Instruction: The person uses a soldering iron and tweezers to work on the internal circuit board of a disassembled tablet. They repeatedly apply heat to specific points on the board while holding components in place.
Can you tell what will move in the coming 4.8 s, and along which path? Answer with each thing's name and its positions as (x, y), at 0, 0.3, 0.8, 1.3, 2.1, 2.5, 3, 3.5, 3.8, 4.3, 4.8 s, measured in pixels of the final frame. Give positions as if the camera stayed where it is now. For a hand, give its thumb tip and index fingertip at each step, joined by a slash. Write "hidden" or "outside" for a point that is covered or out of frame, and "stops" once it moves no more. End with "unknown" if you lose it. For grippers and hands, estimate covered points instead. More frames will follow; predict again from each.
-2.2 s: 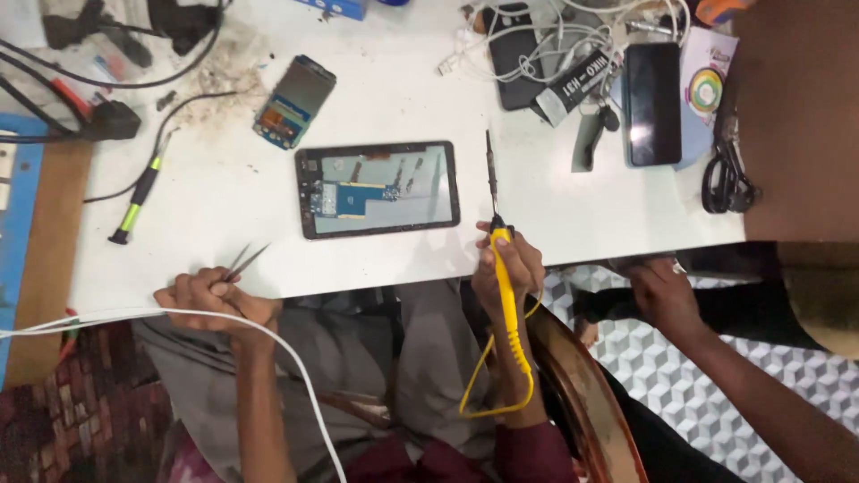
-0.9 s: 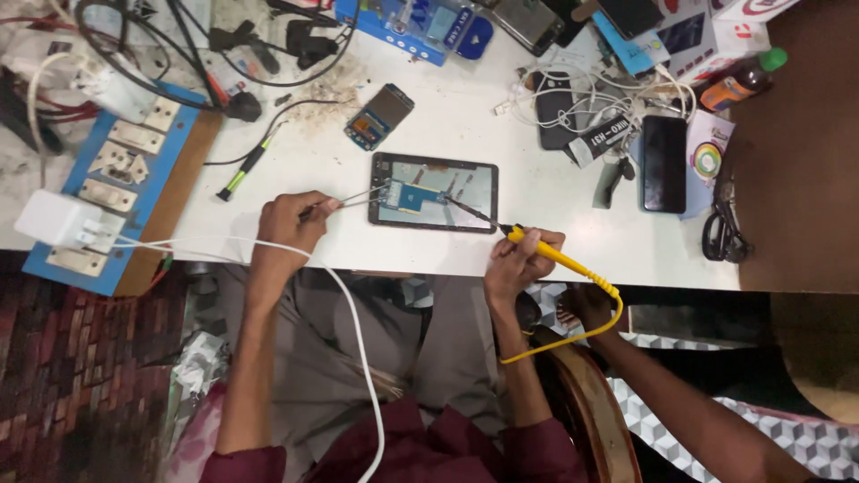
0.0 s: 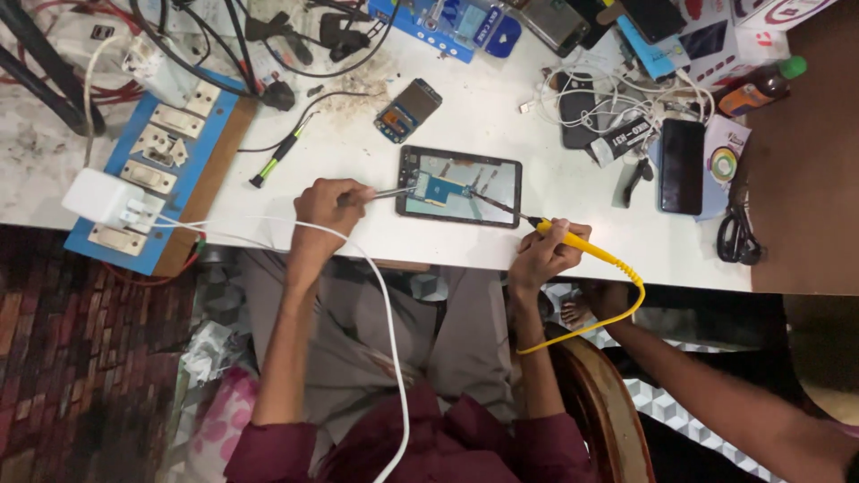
yellow soldering iron: (548, 228) (536, 226) (544, 224) (545, 222) (550, 212) (555, 210) (556, 214) (551, 212) (554, 210) (553, 211) (561, 209)
metal tweezers: (380, 195) (384, 194) (382, 193) (379, 185) (387, 182) (374, 174) (387, 178) (387, 193) (389, 184) (388, 192) (380, 193)
right hand: (574, 231)/(568, 237) (558, 217)/(550, 226) (565, 221)/(555, 228) (561, 217)/(552, 225) (564, 204)/(552, 214) (570, 200)/(558, 209) (573, 204)/(562, 215) (569, 204)/(557, 216) (570, 203)/(558, 216) (571, 201)/(556, 213) (566, 194)/(562, 210)

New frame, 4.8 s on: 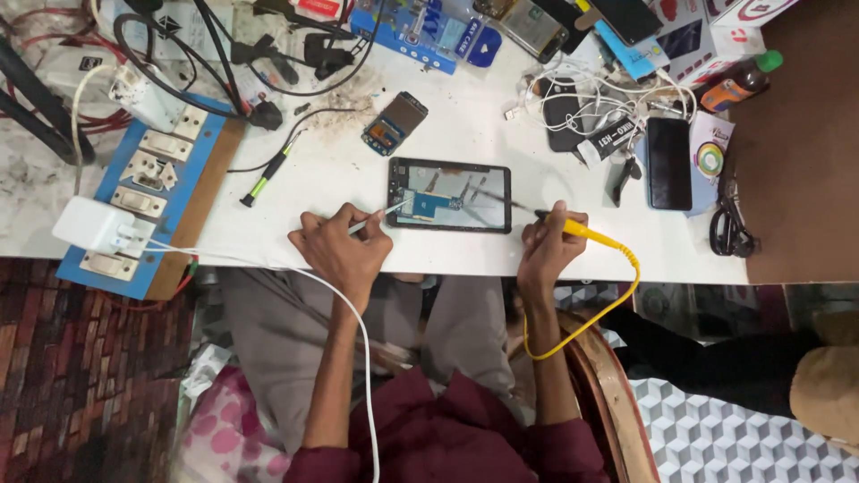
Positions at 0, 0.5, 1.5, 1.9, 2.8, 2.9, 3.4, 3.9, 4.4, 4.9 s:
metal tweezers: (377, 215) (380, 213) (387, 215) (368, 196) (370, 198) (372, 198) (377, 206) (378, 198) (377, 199) (389, 197)
left hand: (376, 222)/(364, 227) (376, 221)/(364, 227) (367, 220)/(374, 217) (351, 200)/(352, 206) (356, 196)/(351, 202) (359, 194)/(354, 198) (377, 202)/(365, 211) (365, 203)/(365, 203) (368, 200)/(368, 206) (381, 198)/(376, 201)

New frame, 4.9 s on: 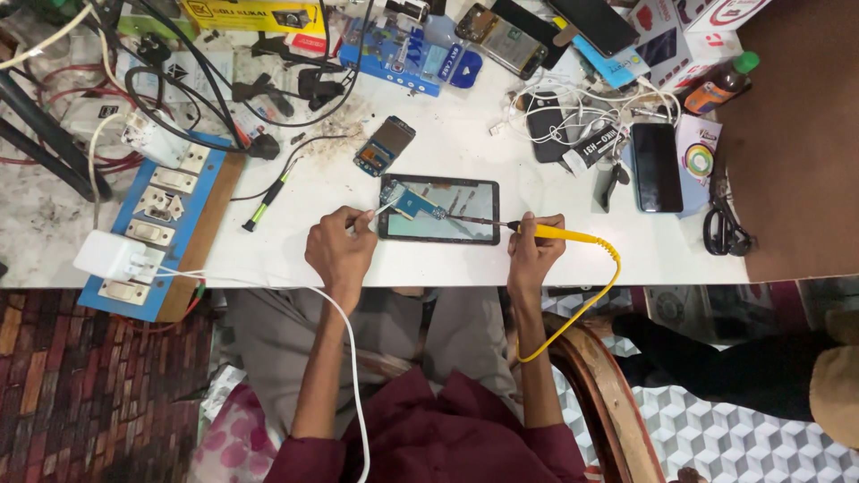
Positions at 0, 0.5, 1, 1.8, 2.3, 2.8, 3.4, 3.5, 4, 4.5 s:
yellow soldering iron: (529, 228) (531, 230) (537, 232) (540, 213) (536, 209) (532, 209) stops
metal tweezers: (376, 213) (379, 222) (384, 225) (390, 219) (368, 210) (358, 179) (358, 182) (359, 186) (368, 216) (368, 229)
left hand: (367, 215)/(364, 218) (374, 230)/(369, 233) (377, 230)/(374, 233) (380, 230)/(377, 238) (356, 215)/(358, 217) (339, 177)/(339, 190) (344, 172)/(343, 173) (346, 176)/(348, 175) (360, 215)/(349, 220) (359, 221)/(361, 226)
right hand: (529, 214)/(533, 228) (535, 216)/(536, 228) (532, 216)/(535, 227) (533, 199)/(538, 214) (530, 194)/(538, 206) (526, 196)/(535, 205) (521, 197)/(529, 206) (519, 197)/(528, 206) (515, 197)/(525, 203) (533, 207)/(532, 207)

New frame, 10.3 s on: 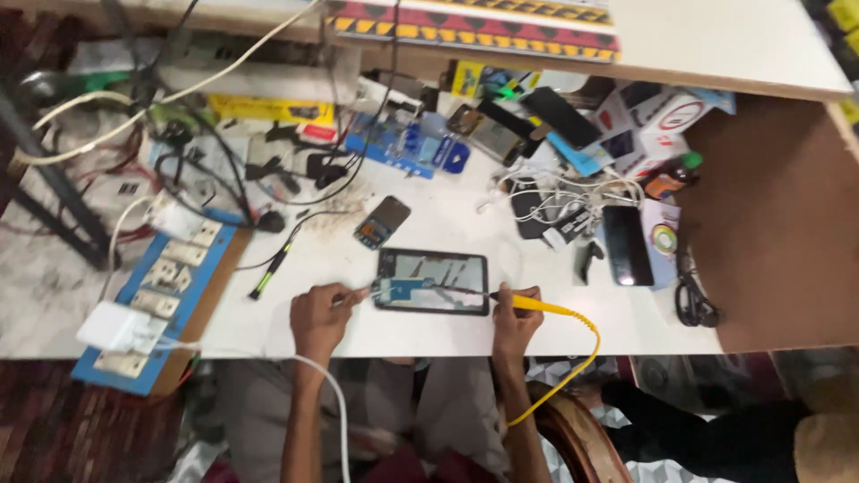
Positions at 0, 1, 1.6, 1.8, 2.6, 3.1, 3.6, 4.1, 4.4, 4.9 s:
yellow soldering iron: (511, 299) (515, 301) (513, 299) (512, 300) (511, 302) (501, 296) (501, 284) (510, 304) stops

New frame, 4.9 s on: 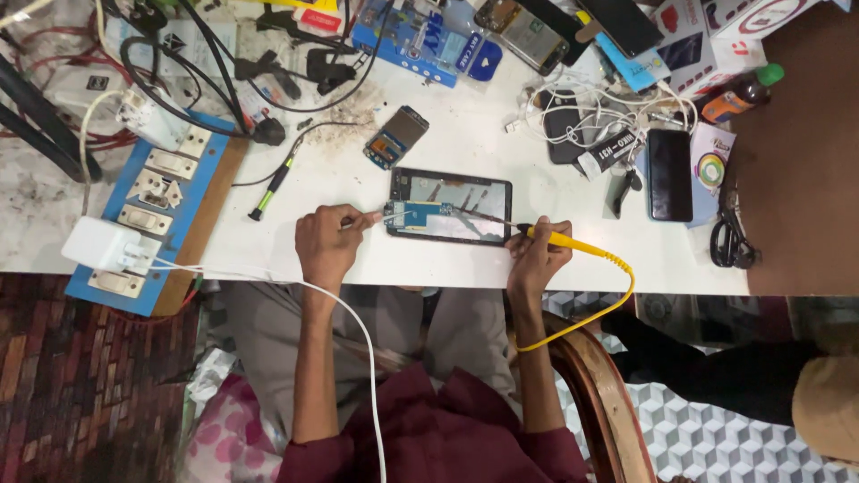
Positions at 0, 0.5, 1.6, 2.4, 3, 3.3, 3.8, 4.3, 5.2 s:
right hand: (546, 217)/(542, 236) (544, 216)/(542, 234) (522, 201)/(526, 224) (540, 219)/(539, 219) (536, 216)/(535, 210) (547, 218)/(539, 224) (542, 215)/(536, 229) stops

